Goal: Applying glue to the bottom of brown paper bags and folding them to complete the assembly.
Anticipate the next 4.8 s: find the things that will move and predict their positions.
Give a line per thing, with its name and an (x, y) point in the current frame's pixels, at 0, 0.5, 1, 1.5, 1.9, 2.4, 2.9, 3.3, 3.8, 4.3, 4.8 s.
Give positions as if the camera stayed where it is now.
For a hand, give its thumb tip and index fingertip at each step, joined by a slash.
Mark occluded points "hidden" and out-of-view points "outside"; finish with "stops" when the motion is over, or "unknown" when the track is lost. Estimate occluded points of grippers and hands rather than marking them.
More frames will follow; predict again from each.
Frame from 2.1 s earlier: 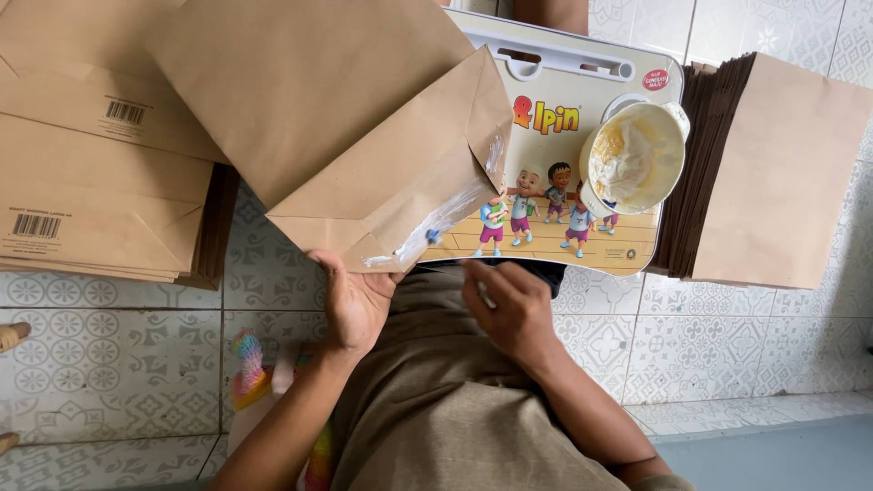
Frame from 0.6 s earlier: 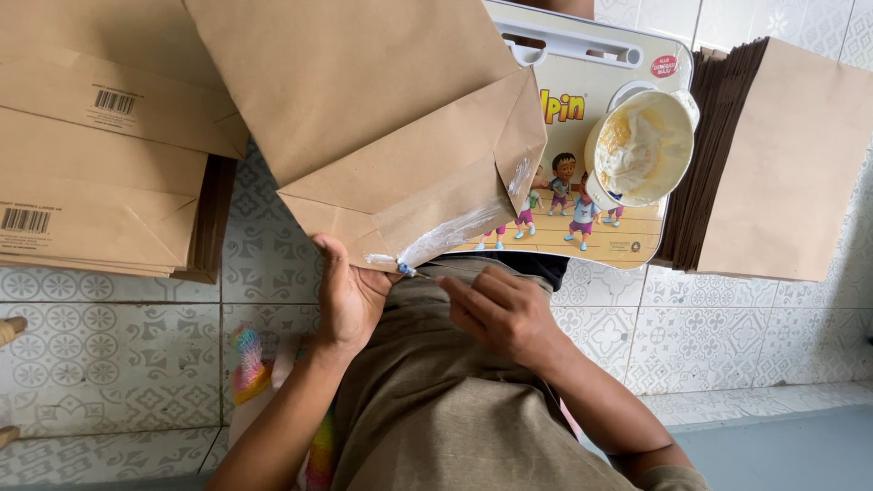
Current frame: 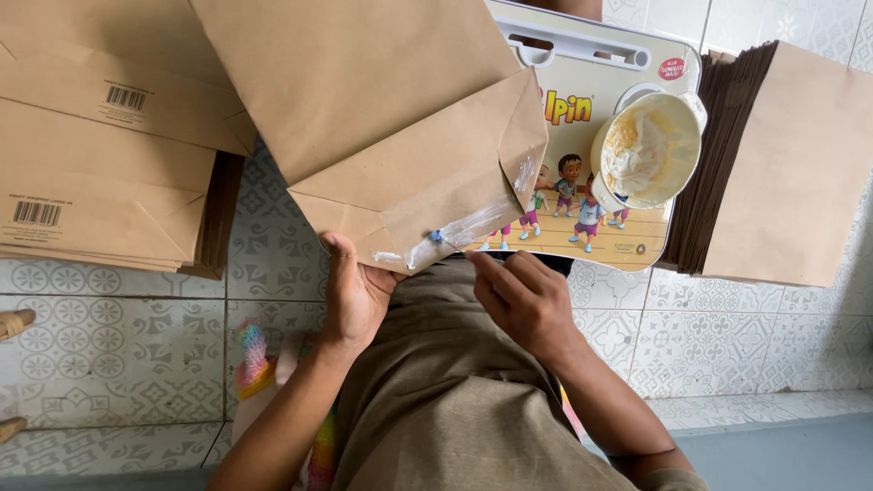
brown paper bag: (378, 106) (370, 103) (366, 104) (359, 101) (357, 103) (357, 98) (359, 101) (364, 99) (361, 99) (359, 108) (365, 104)
small blue-tipped glue brush: (457, 248) (457, 263) (447, 268) (448, 273) (482, 235) (468, 242) (457, 246) (472, 236) (447, 261) (461, 257) (479, 249)
left hand: (328, 237)/(370, 202) (330, 236)/(362, 200) (331, 237)/(358, 201) (330, 238)/(349, 203) (326, 238)/(350, 201) (322, 239)/(353, 200) (322, 236)/(359, 195) (325, 239)/(361, 200) (315, 238)/(354, 196) (299, 242)/(342, 196) (346, 276)/(387, 205)
right hand: (484, 268)/(473, 260) (483, 279)/(471, 273) (473, 287)/(467, 280) (474, 289)/(467, 286) (504, 254)/(495, 245) (486, 262)/(479, 255) (476, 270)/(468, 261) (484, 255)/(482, 250) (468, 285)/(459, 274) (485, 271)/(476, 267) (493, 266)/(490, 257)

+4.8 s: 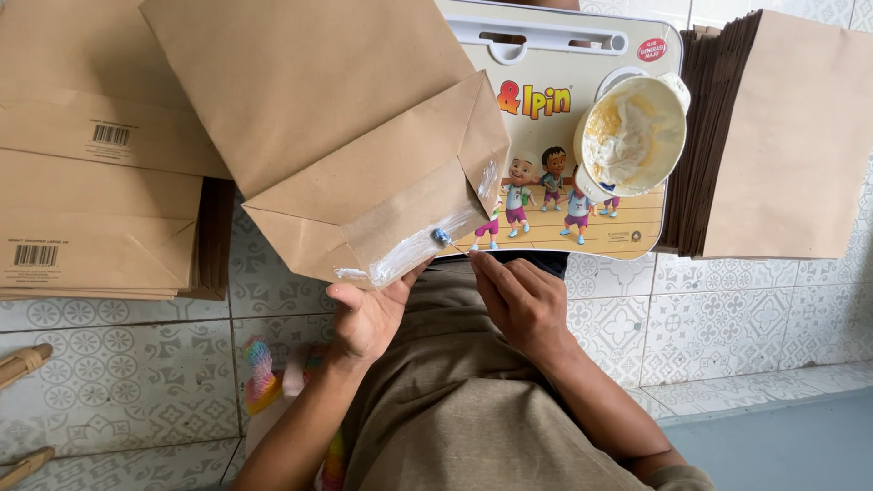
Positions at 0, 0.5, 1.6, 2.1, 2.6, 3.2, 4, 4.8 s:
small blue-tipped glue brush: (461, 250) (457, 258) (461, 255) (461, 255) (499, 228) (457, 250) (474, 241) (472, 236)
left hand: (329, 289)/(366, 214) (335, 286)/(374, 214) (346, 282)/(403, 216) (335, 290)/(389, 207) (377, 258)/(420, 223) (421, 196)/(429, 169) (426, 199)/(421, 177) (425, 200)/(420, 180)
right hand: (476, 264)/(472, 256) (472, 272)/(467, 267) (477, 268)/(473, 266) (478, 267)/(476, 271) (519, 238)/(514, 238) (469, 264)/(466, 267) (487, 252)/(480, 257) (493, 249)/(486, 258)

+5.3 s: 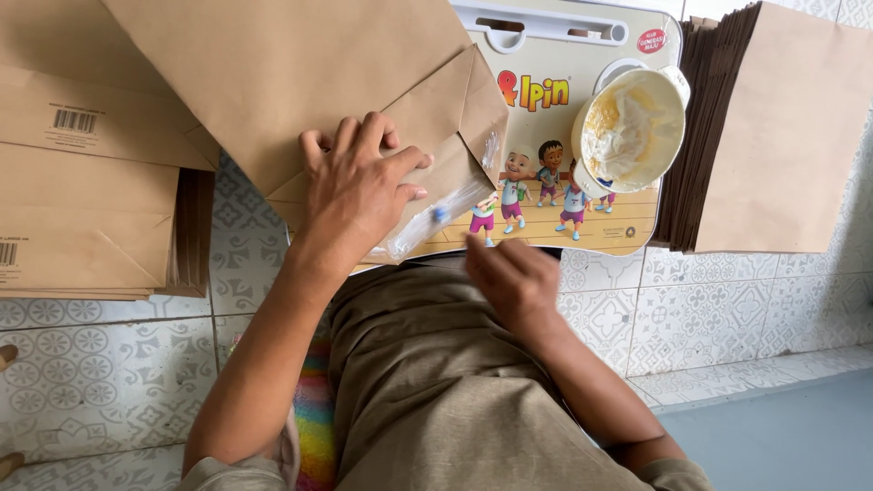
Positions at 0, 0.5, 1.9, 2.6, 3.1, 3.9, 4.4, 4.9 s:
small blue-tipped glue brush: (460, 230) (435, 241) (449, 225) (427, 258) (445, 234) (429, 255) (484, 221) (493, 199)
right hand: (478, 242)/(468, 248) (450, 254)/(445, 258) (466, 235)/(466, 239) (445, 271)/(443, 269) (463, 247)/(458, 249) (446, 267)/(449, 271) (511, 235)/(499, 240) (513, 211)/(506, 213)

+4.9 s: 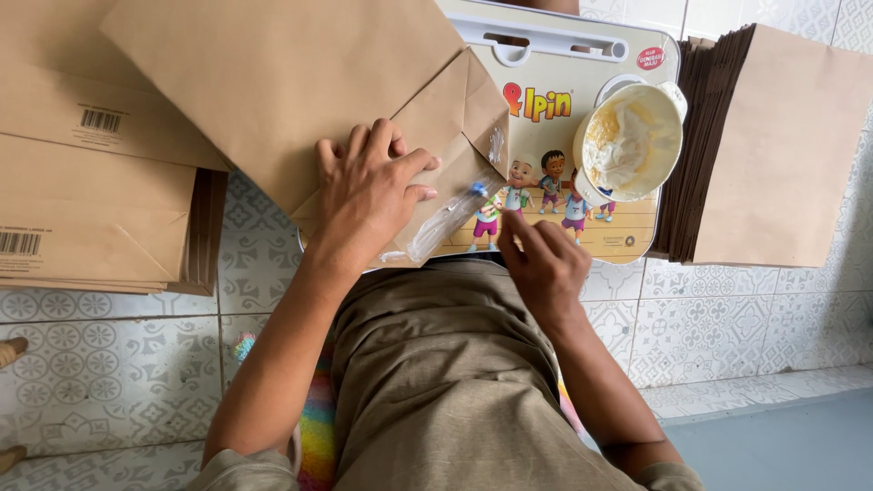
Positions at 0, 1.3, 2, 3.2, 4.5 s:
brown paper bag: (311, 95) (269, 154) stops
small blue-tipped glue brush: (498, 206) (488, 231) (478, 245) (483, 174) (478, 238)
left hand: (430, 187)/(423, 168) (438, 162)/(435, 134) (446, 195)/(437, 127) (443, 179)/(435, 131) (451, 208)/(438, 125)
right hand: (517, 218)/(510, 220) (504, 243)/(505, 235) (488, 261)/(487, 251) (499, 181)/(496, 185) (491, 247)/(488, 248)

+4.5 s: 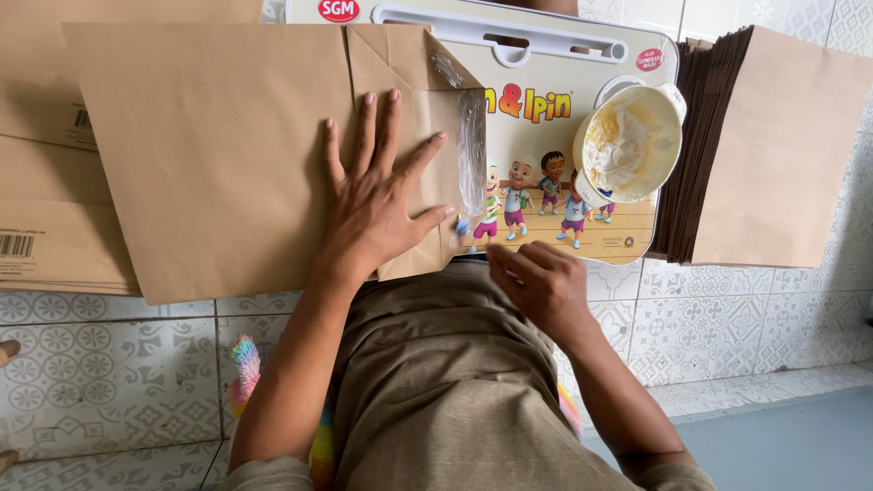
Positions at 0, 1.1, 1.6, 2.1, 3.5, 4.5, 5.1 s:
small blue-tipped glue brush: (480, 241) (480, 242) (485, 242) (492, 236) (489, 240) (488, 243) (520, 211)
left hand: (453, 211)/(441, 129) (453, 213)/(440, 132) (453, 211)/(441, 132) (453, 211)/(439, 133) (452, 209)/(441, 133) (452, 209)/(440, 133) (447, 232)/(447, 155)
right hand: (493, 251)/(490, 252) (495, 250)/(493, 249) (503, 249)/(501, 249) (507, 241)/(507, 239) (503, 251)/(503, 246) (503, 251)/(504, 247) (531, 223)/(530, 209)

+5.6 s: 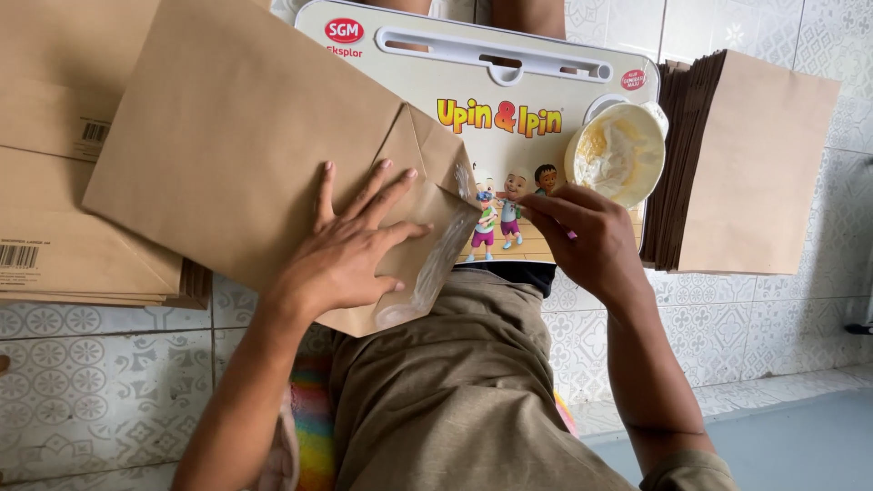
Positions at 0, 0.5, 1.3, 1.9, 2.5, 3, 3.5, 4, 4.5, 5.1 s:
brown paper bag: (280, 166) (280, 166) (291, 166) (292, 166) (298, 159) (301, 158) (300, 159) (300, 160) (304, 158) (320, 135)
small blue-tipped glue brush: (509, 199) (486, 216) (487, 218) (483, 240) (487, 239) (484, 232) (492, 229) (490, 243) stops
left hand: (396, 289)/(421, 230) (427, 218)/(433, 180) (420, 244)/(434, 228) (426, 241)/(436, 227) (428, 242)/(435, 227) (428, 243)/(436, 228) (429, 243)/(435, 227) (428, 244)/(437, 227) (430, 244)/(438, 228) (435, 244)/(444, 204)
right hand: (526, 213)/(522, 203) (501, 220)/(497, 220) (500, 224)/(497, 223) (497, 253)/(492, 246) (503, 250)/(495, 242) (498, 241)/(490, 236) (509, 235)/(499, 231) (506, 251)/(498, 246) (505, 252)/(501, 249) (513, 251)/(502, 251)

